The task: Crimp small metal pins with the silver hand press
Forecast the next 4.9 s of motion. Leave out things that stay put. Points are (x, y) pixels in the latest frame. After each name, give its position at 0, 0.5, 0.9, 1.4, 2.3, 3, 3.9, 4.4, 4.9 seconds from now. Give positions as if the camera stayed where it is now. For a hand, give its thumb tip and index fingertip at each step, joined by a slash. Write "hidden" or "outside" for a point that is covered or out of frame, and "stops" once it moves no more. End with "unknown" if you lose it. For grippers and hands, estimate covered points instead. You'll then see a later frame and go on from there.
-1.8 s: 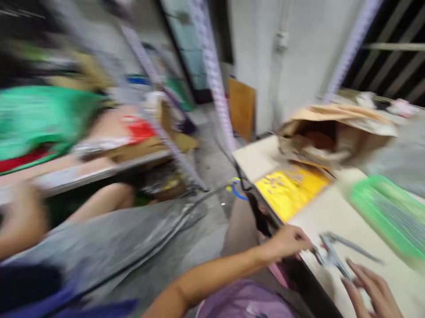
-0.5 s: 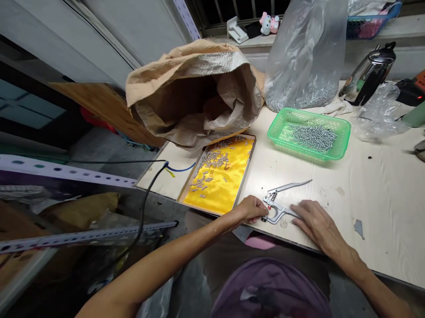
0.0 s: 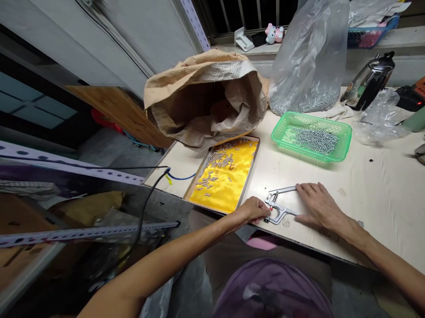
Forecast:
silver hand press: (281, 207) (281, 207) (292, 208) (294, 204) (286, 195) (281, 194) (279, 208) hidden hidden
left hand: (270, 213)/(266, 215) (268, 210)/(263, 216) (292, 215)/(300, 194) (295, 208)/(292, 205) (310, 239)/(303, 225) (309, 239)/(298, 232) (227, 175)/(224, 172) unknown
right hand: (295, 214)/(295, 187) (297, 213)/(294, 195) (300, 214)/(295, 195) (302, 205)/(303, 209) (270, 206)/(271, 213) (262, 205)/(264, 210) (288, 212)/(282, 203) unknown

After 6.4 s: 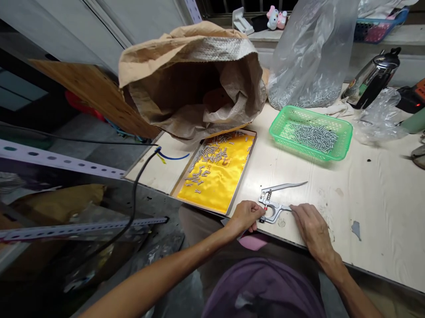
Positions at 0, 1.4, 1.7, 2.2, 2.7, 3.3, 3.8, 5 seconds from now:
silver hand press: (276, 203) (278, 210) (279, 211) (281, 213) (292, 209) (291, 214) (274, 208) (277, 209)
left hand: (265, 210)/(263, 216) (269, 223)/(264, 226) (271, 223)/(265, 226) (268, 220)/(263, 224) (286, 215)/(294, 196) (287, 215)/(288, 214) (302, 251)/(304, 228) (223, 157)/(223, 161)
right hand: (296, 211)/(290, 207) (297, 185)/(294, 187) (296, 194)/(295, 191) (294, 219)/(296, 199) (294, 218)/(295, 200) (297, 215)/(298, 218) (300, 194)/(300, 195) (420, 124)/(415, 123)

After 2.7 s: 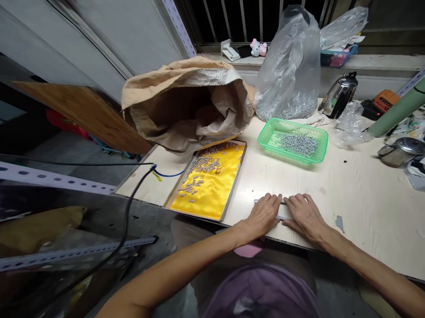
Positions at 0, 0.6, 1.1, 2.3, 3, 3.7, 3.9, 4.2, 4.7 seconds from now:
silver hand press: (282, 210) (281, 215) (266, 211) stops
left hand: (277, 217)/(283, 197) (278, 217)/(279, 215) (293, 249)/(293, 226) (215, 166)/(216, 171) (214, 169)/(219, 169) (256, 214)/(255, 216) (256, 215)/(254, 219) stops
right hand: (285, 218)/(284, 201) (287, 215)/(288, 218) (288, 195)/(289, 196) (366, 129)/(367, 128) (285, 185)/(280, 180) (275, 217)/(275, 217) (275, 216)/(276, 218) (275, 213)/(277, 217) (276, 213)/(275, 214)

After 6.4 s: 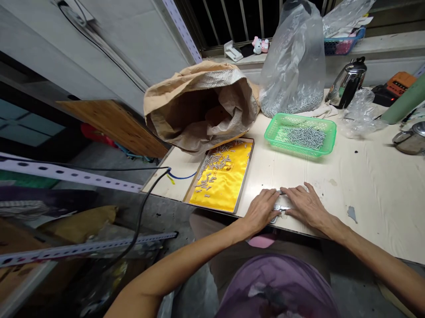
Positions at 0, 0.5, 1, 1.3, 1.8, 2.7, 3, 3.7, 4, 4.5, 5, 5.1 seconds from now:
silver hand press: (281, 204) (290, 204) (288, 205) (273, 200) (268, 207) (254, 207) (254, 207) (254, 207) (254, 207) (263, 204) (271, 201) (272, 202)
left hand: (278, 211)/(281, 198) (289, 215)/(293, 191) (290, 210)/(287, 205) (296, 222)/(297, 205) (304, 240)/(300, 217) (208, 185)/(209, 187) unknown
right hand: (287, 208)/(279, 189) (296, 213)/(294, 192) (295, 204)/(297, 211) (296, 194)/(294, 188) (266, 206)/(265, 208) unknown

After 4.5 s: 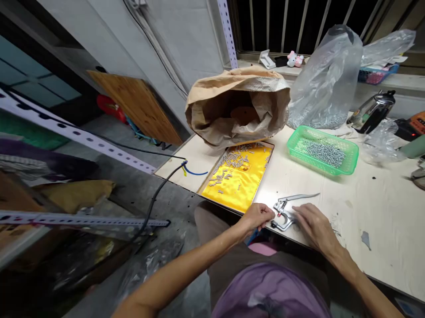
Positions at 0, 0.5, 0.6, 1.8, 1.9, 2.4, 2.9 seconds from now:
silver hand press: (288, 213) (291, 212) (292, 212) (290, 215) (289, 215) (290, 216) (305, 216)
left hand: (274, 215)/(272, 217) (277, 219)/(275, 221) (277, 219)/(275, 221) (276, 224)/(274, 224) (276, 224)/(274, 224) (276, 219)/(271, 221) (294, 226)/(305, 204)
right hand: (297, 211)/(290, 208) (302, 223)/(295, 217) (302, 223)/(295, 217) (296, 224)/(299, 197) (296, 223)/(299, 198) (299, 222)/(300, 206) (305, 228)/(305, 205)

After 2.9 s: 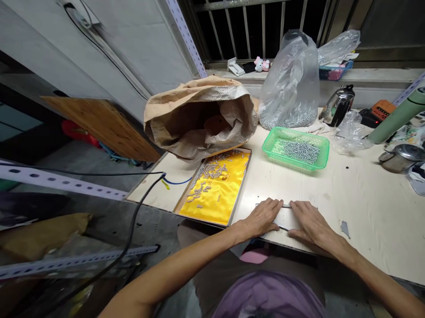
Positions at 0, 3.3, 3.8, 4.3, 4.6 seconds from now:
silver hand press: (283, 217) hidden hidden (242, 234) (263, 221)

